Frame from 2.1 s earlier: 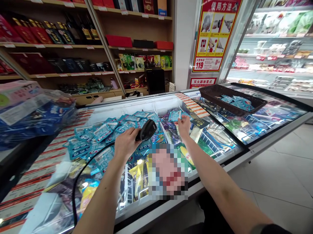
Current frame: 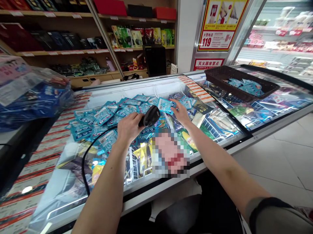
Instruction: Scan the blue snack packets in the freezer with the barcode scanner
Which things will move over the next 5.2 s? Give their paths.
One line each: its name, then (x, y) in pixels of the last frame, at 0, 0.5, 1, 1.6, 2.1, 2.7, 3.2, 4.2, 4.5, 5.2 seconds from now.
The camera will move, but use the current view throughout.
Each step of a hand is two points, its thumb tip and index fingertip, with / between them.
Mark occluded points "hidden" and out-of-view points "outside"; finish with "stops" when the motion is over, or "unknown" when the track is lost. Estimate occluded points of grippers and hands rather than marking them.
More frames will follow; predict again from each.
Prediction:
blue snack packet: (166, 106) (167, 106) (168, 105) (179, 103) (185, 101) stops
blue snack packet: hidden hidden hidden hidden hidden (159, 109) (159, 108) (165, 103) stops
right hand: (172, 107)/(170, 100) (174, 107)/(171, 101) (175, 106)/(174, 100) (184, 104)/(186, 99) (181, 106)/(182, 102) (162, 115)/(161, 105) (161, 110)/(165, 110) (172, 102)/(174, 98) stops

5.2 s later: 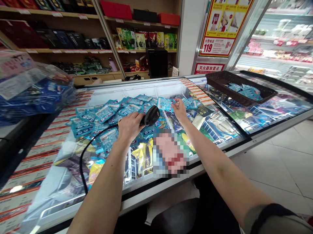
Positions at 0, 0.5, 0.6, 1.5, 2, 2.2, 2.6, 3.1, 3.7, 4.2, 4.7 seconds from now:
black corded barcode scanner: (151, 116) (149, 115) (149, 114) (142, 111) (142, 112) (144, 113) (146, 115) (148, 115) (150, 115) (152, 116) (153, 117)
blue snack packet: (165, 104) (180, 103) (181, 104) (191, 102) stops
blue snack packet: hidden hidden hidden (161, 110) (161, 110) (162, 110) (162, 110) (166, 106) (166, 106) (168, 105) (169, 104)
left hand: (144, 124)/(145, 116) (143, 122)/(142, 115) (143, 122)/(142, 115) (137, 120)/(136, 113) (137, 120)/(135, 113) (138, 121)/(138, 114) (140, 123)/(140, 116) (141, 123)/(141, 115) (143, 123)/(144, 115) (144, 124)/(145, 116) (146, 125)/(146, 116)
right hand: (173, 104)/(174, 99) (187, 105)/(188, 100) (186, 105)/(188, 100) (171, 110)/(169, 104) (163, 113)/(164, 114) (165, 112)/(166, 107) (165, 113)/(167, 104) (172, 109)/(176, 98) (173, 107)/(172, 103) (174, 106)/(174, 104) (174, 106)/(175, 105)

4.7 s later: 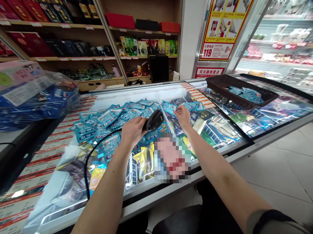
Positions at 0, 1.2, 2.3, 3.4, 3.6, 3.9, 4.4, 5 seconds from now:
black corded barcode scanner: (154, 121) (154, 121) (142, 115) (146, 118) (149, 121) (150, 121) stops
blue snack packet: (170, 108) (172, 107) (192, 106) stops
left hand: (147, 129)/(148, 120) (147, 128)/(148, 120) (138, 124)/(136, 117) (140, 126)/(140, 119) (143, 128)/(143, 120) stops
right hand: (175, 110)/(176, 109) (177, 110)/(179, 106) (189, 111)/(186, 109) (170, 112)/(171, 108) (173, 110)/(172, 106) stops

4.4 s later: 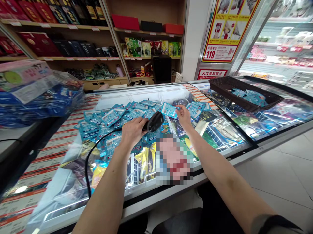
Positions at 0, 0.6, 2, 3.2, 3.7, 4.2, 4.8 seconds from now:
black corded barcode scanner: (154, 122) (154, 122) (149, 119) (146, 117) (153, 119) stops
blue snack packet: (170, 110) (170, 111) (191, 109) (195, 111) stops
left hand: (147, 129)/(148, 121) (147, 129)/(148, 121) (144, 126)/(143, 119) (142, 125)/(140, 118) (147, 127)/(147, 120) stops
right hand: (177, 111)/(176, 107) (177, 111)/(176, 107) (187, 113)/(190, 110) (167, 119)/(172, 112) (171, 112)/(174, 109) stops

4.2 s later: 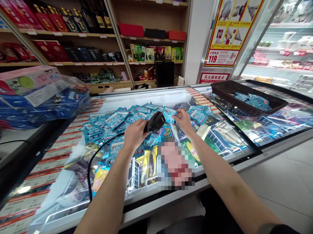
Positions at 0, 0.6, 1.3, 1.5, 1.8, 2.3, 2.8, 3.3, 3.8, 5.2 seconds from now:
black corded barcode scanner: (155, 122) (155, 122) (154, 123) (152, 122) (152, 121) (147, 120) (145, 119) (147, 125) (150, 125) (155, 124)
blue snack packet: (170, 115) (169, 115) (197, 110) (197, 113) stops
blue snack packet: hidden hidden hidden hidden hidden hidden (163, 120) (160, 118) (169, 113) (170, 113)
left hand: (149, 131)/(149, 123) (149, 131)/(149, 123) (149, 130)/(148, 123) (148, 130)/(147, 122) (147, 130)/(146, 122) (143, 127)/(141, 121) (140, 128)/(139, 120) (140, 132)/(140, 125) (144, 132)/(144, 125) (149, 132)/(149, 124)
right hand: (173, 116)/(176, 114) (173, 116)/(175, 114) (205, 111)/(206, 108) (205, 111)/(209, 109) (196, 114)/(198, 112) (181, 115)/(181, 111) (167, 119)/(167, 119) (158, 119)/(160, 119) (176, 116)/(177, 114) (176, 116)/(175, 113)

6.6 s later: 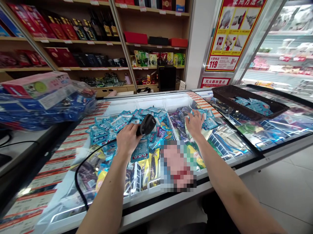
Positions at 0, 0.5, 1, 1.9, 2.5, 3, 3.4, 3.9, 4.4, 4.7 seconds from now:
black corded barcode scanner: (147, 125) (141, 124) (141, 124) (147, 127) (154, 126) (165, 125) (166, 125) (166, 125) (165, 125) (159, 124)
blue snack packet: hidden (155, 113) (153, 114) (163, 118) (177, 117) (179, 116) (180, 115) (180, 115) (181, 115) (189, 111)
left hand: (141, 133)/(141, 127) (136, 133)/(135, 126) (135, 132)/(135, 126) (141, 134)/(141, 128) (147, 134)/(148, 126) (159, 132)/(159, 124) (158, 133)/(159, 124) (158, 133)/(159, 125) (158, 133)/(159, 125) (153, 132)/(153, 125)
right hand: (188, 118)/(187, 115) (161, 115)/(161, 110) (148, 116)/(149, 112) (164, 121)/(171, 119) (181, 120)/(183, 114) (184, 119)/(184, 116) (185, 117)/(185, 115) (185, 117)/(185, 115) (186, 117)/(187, 114) (196, 115)/(192, 113)

